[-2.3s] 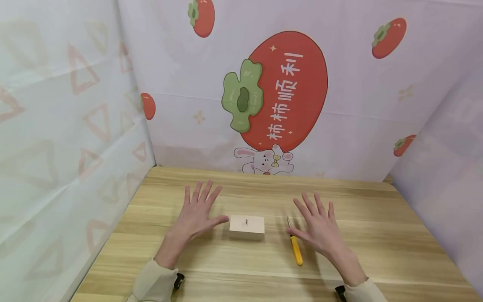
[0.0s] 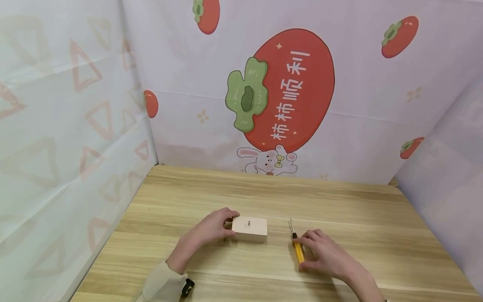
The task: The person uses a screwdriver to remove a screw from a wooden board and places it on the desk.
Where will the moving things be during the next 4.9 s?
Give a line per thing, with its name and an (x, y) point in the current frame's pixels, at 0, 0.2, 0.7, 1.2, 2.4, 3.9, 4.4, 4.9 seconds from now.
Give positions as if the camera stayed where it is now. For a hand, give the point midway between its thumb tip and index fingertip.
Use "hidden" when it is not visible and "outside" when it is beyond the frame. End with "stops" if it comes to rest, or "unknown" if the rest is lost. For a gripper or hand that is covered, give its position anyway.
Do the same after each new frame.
yellow-handled screwdriver: (297, 245) (297, 245) (295, 243) (294, 234) (271, 209) (251, 206) stops
right hand: (296, 257) (295, 261) (295, 262) (293, 240) (272, 208) (248, 201) stops

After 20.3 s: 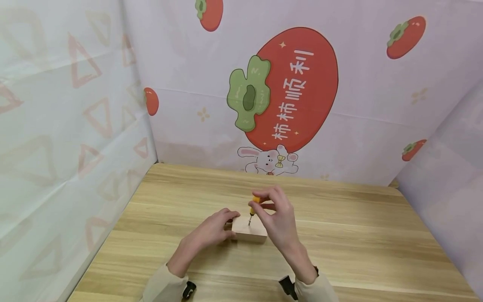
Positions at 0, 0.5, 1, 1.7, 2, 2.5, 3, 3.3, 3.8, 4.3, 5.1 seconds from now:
yellow-handled screwdriver: (253, 208) (252, 207) (251, 205) (253, 206) (253, 205) (253, 204) (254, 205) (253, 207) (257, 207) (266, 207) (285, 209)
left hand: (238, 226) (238, 226) (238, 226) (238, 226) (238, 226) (238, 226) (238, 226) (238, 227) (238, 227) (239, 227) (251, 222)
right hand: (250, 201) (249, 200) (251, 199) (251, 199) (252, 199) (253, 197) (253, 198) (250, 202) (255, 201) (268, 204) (285, 211)

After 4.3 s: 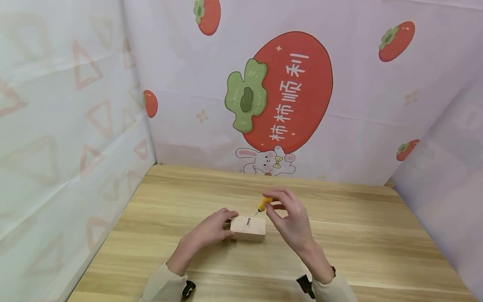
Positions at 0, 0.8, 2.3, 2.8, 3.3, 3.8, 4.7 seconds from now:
yellow-handled screwdriver: (263, 205) (282, 208) (297, 232) (296, 238) (293, 238) (289, 240) (287, 243)
small metal screw: (248, 221) (248, 222) hidden hidden hidden (226, 236) (223, 249)
left hand: (237, 226) (249, 221) (254, 219) (248, 223) (239, 226) (230, 241) (226, 259)
right hand: (265, 203) (282, 210) (297, 241) (292, 250) (290, 254) (289, 257) (287, 265)

